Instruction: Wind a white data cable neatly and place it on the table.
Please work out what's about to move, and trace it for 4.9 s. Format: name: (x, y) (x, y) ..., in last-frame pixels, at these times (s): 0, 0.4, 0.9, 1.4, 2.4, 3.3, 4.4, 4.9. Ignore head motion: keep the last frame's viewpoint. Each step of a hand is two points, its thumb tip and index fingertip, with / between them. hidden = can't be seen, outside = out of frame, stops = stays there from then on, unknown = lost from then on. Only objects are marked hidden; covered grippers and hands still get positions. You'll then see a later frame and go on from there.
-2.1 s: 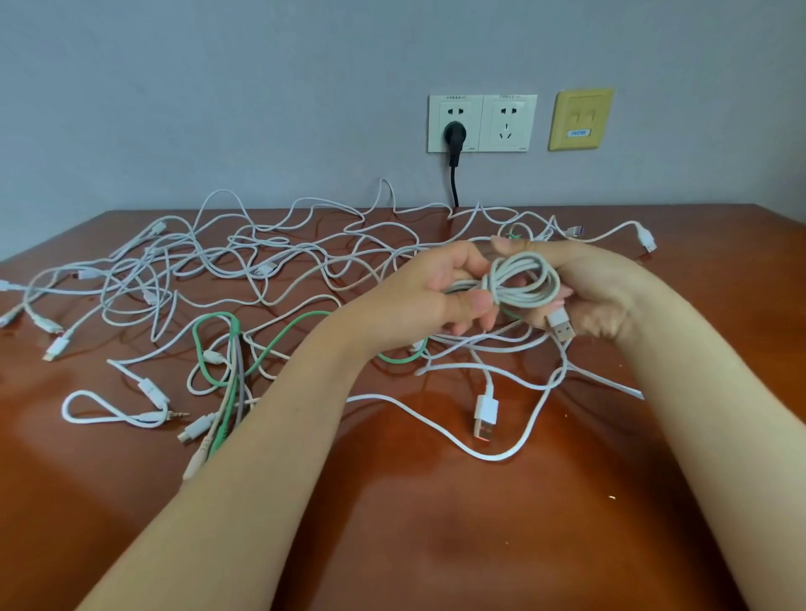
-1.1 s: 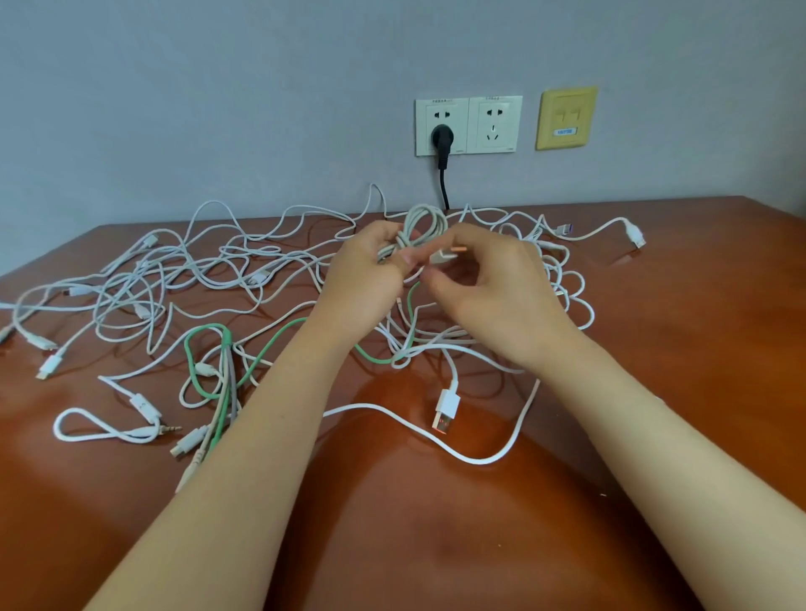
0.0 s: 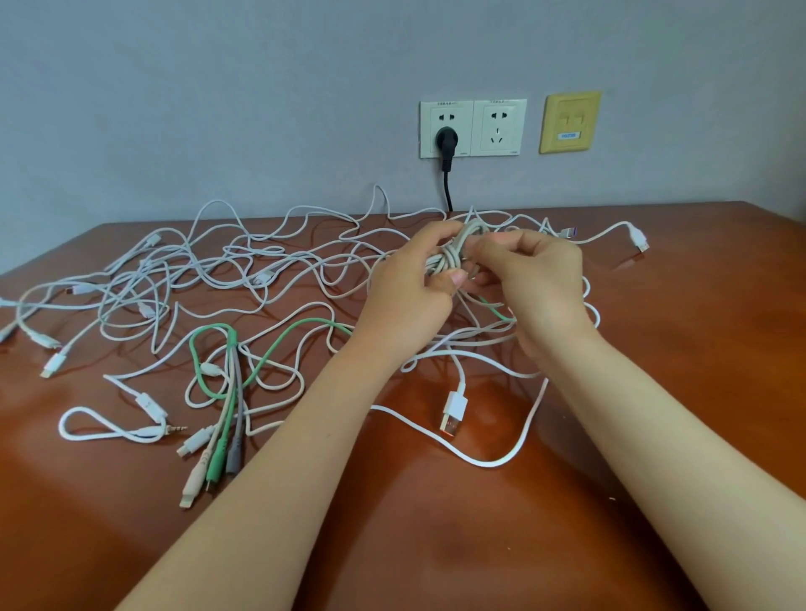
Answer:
white data cable: (451, 251) (449, 246) (459, 246) (458, 231) (432, 242) (389, 224) outside outside
left hand: (456, 268)/(466, 221) (453, 266)/(466, 219) (467, 263)/(478, 217) (462, 250)/(463, 205) (427, 254)/(437, 225) (356, 223)/(344, 194) outside outside
right hand: (463, 242)/(468, 249) (462, 243)/(468, 230) (477, 215)/(447, 247) (466, 219)/(448, 234) (435, 257)/(442, 246) (413, 241)/(419, 219) outside outside

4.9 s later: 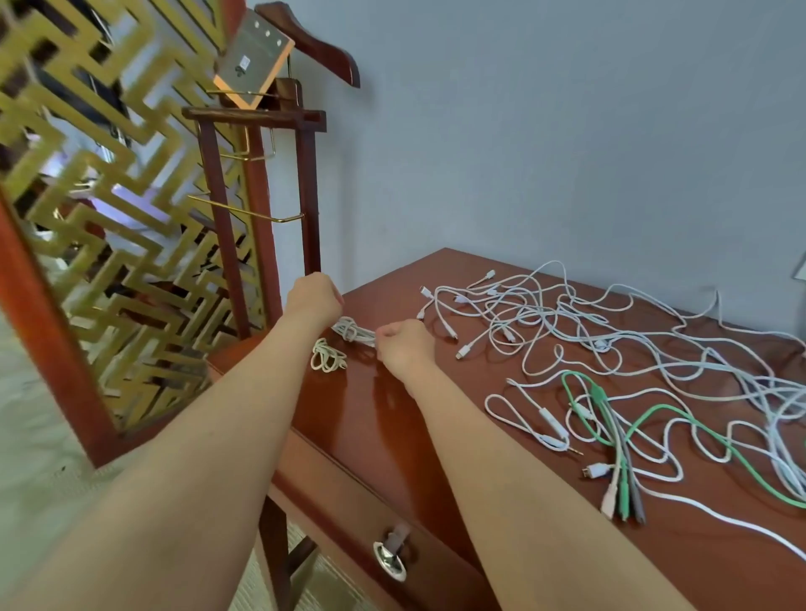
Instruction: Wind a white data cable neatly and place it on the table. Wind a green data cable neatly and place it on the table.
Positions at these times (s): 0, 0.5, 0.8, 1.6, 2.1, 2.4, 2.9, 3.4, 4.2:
green multi-head data cable: (611, 416) (611, 416) (611, 416) (624, 415) (696, 395) (771, 374) outside (775, 422) (792, 444)
left hand: (325, 300)/(337, 303) (349, 289)/(360, 291) (435, 308)/(439, 308) (599, 381)/(590, 389) (725, 342)/(740, 365) outside outside (734, 333)/(763, 362) (797, 375)/outside
right hand: (388, 337)/(370, 337) (406, 330)/(389, 322) (502, 346)/(485, 346) (607, 384)/(633, 403) (769, 383)/(742, 372) outside/(790, 350) outside (773, 431)/outside (774, 435)/outside

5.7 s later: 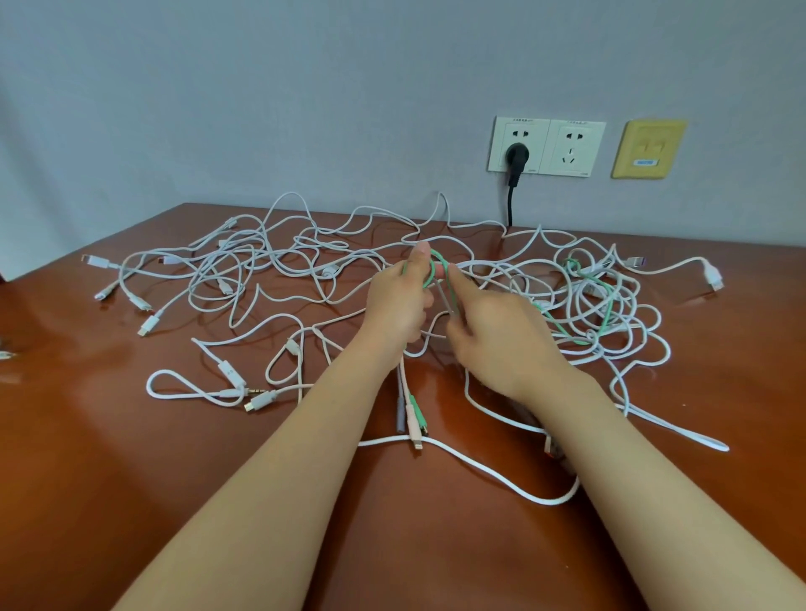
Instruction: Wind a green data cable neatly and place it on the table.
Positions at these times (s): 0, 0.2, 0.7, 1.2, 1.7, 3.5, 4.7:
green multi-head data cable: (428, 280) (423, 278) (414, 279) (405, 304) (398, 296) (415, 341) (435, 266)
left hand: (423, 240)/(442, 275) (416, 238)/(443, 271) (422, 259)/(427, 285) (401, 245)/(413, 263) (387, 232)/(407, 243) (495, 290)/(467, 327) (458, 256)/(453, 279)
right hand: (443, 300)/(438, 237) (443, 296)/(421, 264) (440, 300)/(428, 288) (430, 312)/(415, 288) (433, 312)/(417, 304) (438, 317)/(477, 302) (463, 294)/(453, 300)

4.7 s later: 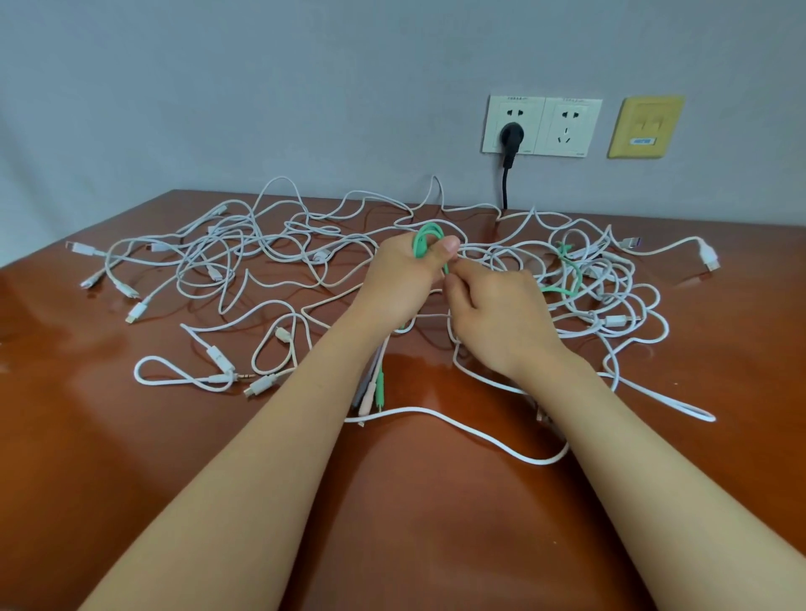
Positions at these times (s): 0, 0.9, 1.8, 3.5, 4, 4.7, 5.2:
green multi-head data cable: (426, 247) (420, 248) (361, 285) (407, 306) (437, 300) (458, 323) (488, 297)
left hand: (449, 237)/(444, 260) (444, 236)/(449, 253) (356, 211)/(361, 222) (461, 224)/(462, 264) (471, 331)/(464, 305) (505, 310)/(504, 316) (488, 307)/(487, 332)
right hand: (453, 274)/(444, 281) (447, 277)/(448, 276) (445, 274)/(445, 282) (458, 262)/(467, 262) (471, 248)/(469, 278) (478, 253)/(512, 287) (506, 248)/(533, 284)

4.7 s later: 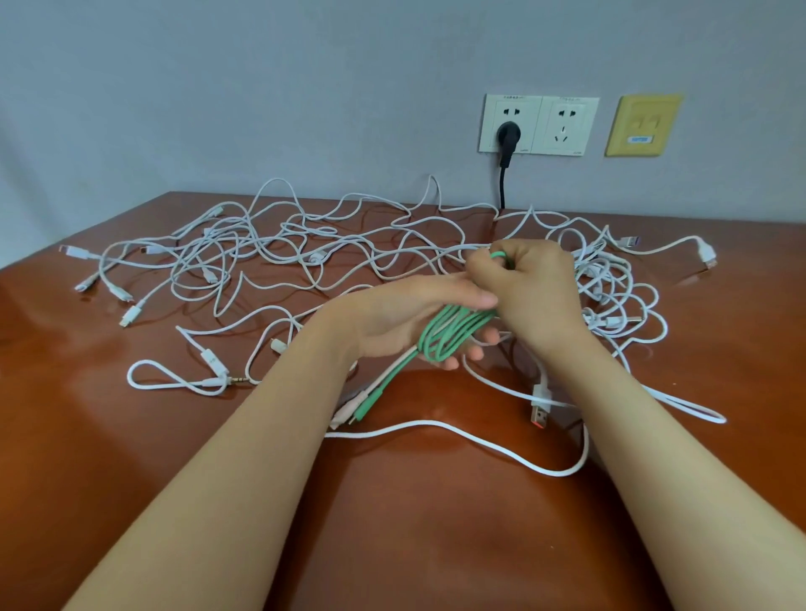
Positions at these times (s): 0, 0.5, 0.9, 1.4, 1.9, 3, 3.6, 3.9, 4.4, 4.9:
green multi-head data cable: (453, 325) (484, 298) (496, 294) (488, 310) (500, 300) (440, 241) (438, 255) (481, 310) (483, 276) (436, 230)
left hand: (500, 312)/(500, 318) (484, 309)/(483, 334) (493, 306)/(487, 311) (486, 286)/(505, 324) (492, 306)/(498, 332) (411, 254)/(416, 280) (417, 256)/(417, 254) (448, 299)/(459, 295) (447, 272)/(453, 267) (405, 234)/(414, 222)
right hand: (474, 254)/(507, 288) (502, 249)/(529, 285) (508, 234)/(534, 276) (509, 231)/(532, 266) (508, 241)/(532, 273) (462, 274)/(464, 269) (436, 292)/(451, 293) (460, 256)/(465, 256) (479, 273)/(473, 274) (436, 272)/(447, 283)

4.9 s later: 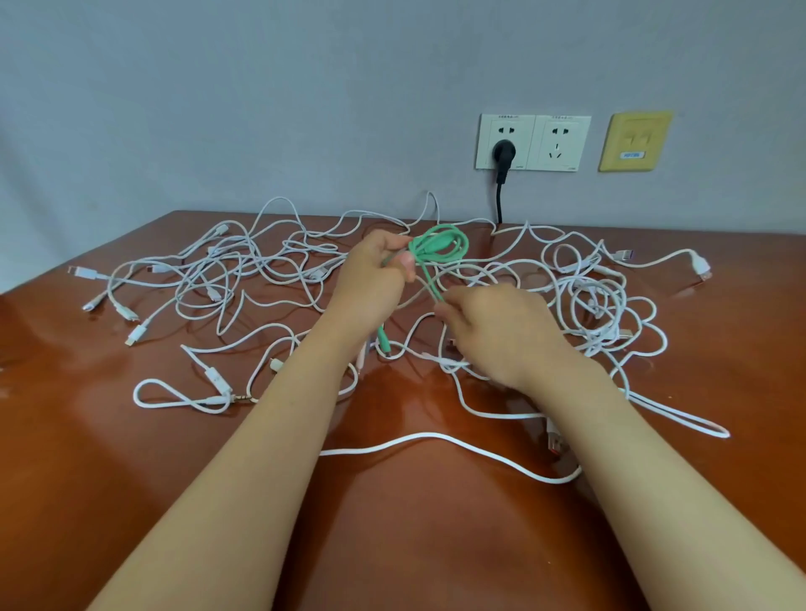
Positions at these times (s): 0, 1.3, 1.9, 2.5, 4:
green multi-head data cable: (433, 248) (475, 259) (436, 249) (450, 270) (434, 255)
left hand: (403, 252)/(412, 240) (444, 266)/(472, 239) (403, 256)/(423, 242) (425, 275)/(449, 259) (436, 242)/(459, 251)
right hand: (433, 289)/(445, 300) (461, 285)/(464, 298) (451, 271)/(454, 273) (439, 276)/(434, 277) (462, 254)/(453, 249)

